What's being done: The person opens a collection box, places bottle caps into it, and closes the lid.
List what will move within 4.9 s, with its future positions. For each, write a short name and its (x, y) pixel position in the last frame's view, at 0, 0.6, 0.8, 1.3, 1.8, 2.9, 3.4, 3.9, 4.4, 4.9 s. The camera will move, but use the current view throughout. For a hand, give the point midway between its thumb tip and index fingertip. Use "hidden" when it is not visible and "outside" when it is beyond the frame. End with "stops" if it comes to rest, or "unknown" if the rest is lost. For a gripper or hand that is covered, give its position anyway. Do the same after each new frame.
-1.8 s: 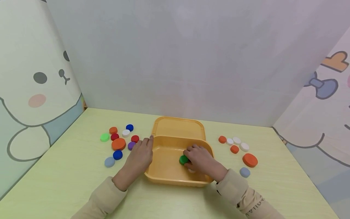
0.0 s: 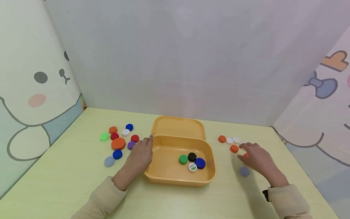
large orange bottle cap: (247, 157) (250, 159) (250, 159) (250, 159) (249, 158) (227, 150) (212, 152) (195, 161) (187, 166) (186, 167)
right hand: (241, 155) (252, 162) (253, 164) (254, 165) (253, 165) (231, 156) (214, 157) (195, 166) (188, 170) (186, 171)

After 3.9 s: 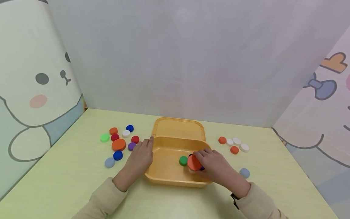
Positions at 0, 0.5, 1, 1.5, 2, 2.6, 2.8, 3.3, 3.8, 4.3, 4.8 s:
large orange bottle cap: (195, 162) (188, 167) (186, 168) stops
right hand: (195, 167) (188, 171) (187, 172) (186, 172) (191, 168) (208, 159) (216, 158) (235, 163) (245, 173) (249, 178) (249, 178)

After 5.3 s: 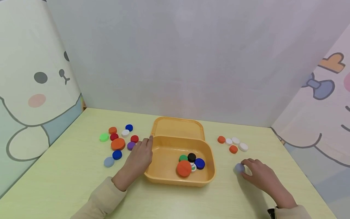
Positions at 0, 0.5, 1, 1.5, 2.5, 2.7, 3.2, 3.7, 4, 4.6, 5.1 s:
translucent gray-blue bottle cap: (240, 168) (227, 161) (214, 156) (206, 159) (199, 165) (199, 167) (199, 169) (200, 171) (203, 172) (196, 177) (196, 177)
right hand: (244, 173) (230, 165) (217, 161) (209, 163) (201, 170) (202, 171) (202, 171) (202, 171) (203, 167) (213, 155) (226, 150)

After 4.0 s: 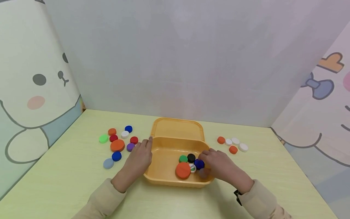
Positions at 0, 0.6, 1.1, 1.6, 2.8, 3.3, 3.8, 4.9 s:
translucent gray-blue bottle cap: (203, 173) (196, 178) stops
small orange bottle cap: (233, 150) (233, 150) (233, 150) (233, 150) (233, 149) (232, 147) (223, 144) (201, 151)
right hand: (203, 168) (213, 156) (226, 150) (235, 151) (236, 153) (235, 150) (227, 149) (203, 155)

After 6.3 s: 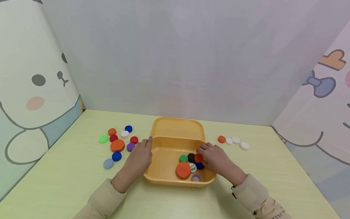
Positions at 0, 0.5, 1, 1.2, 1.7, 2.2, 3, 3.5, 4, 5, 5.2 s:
small orange bottle cap: (221, 139) (221, 139) (221, 139) (221, 139) (221, 139) (222, 140) (222, 139) (222, 139) (221, 139) (198, 152) (196, 156)
right hand: (200, 160) (204, 154) (212, 147) (216, 145) (223, 143) (225, 141) (225, 142) (226, 142) (224, 142) (200, 156) (198, 160)

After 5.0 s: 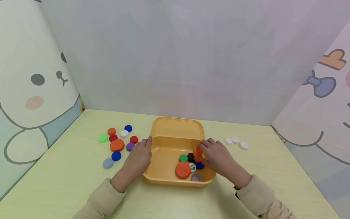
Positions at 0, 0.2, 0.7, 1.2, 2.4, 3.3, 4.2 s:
small orange bottle cap: (198, 151) (196, 156) (194, 161) stops
right hand: (200, 156) (198, 160) (196, 166) (195, 168) (209, 146) (232, 141) (232, 143)

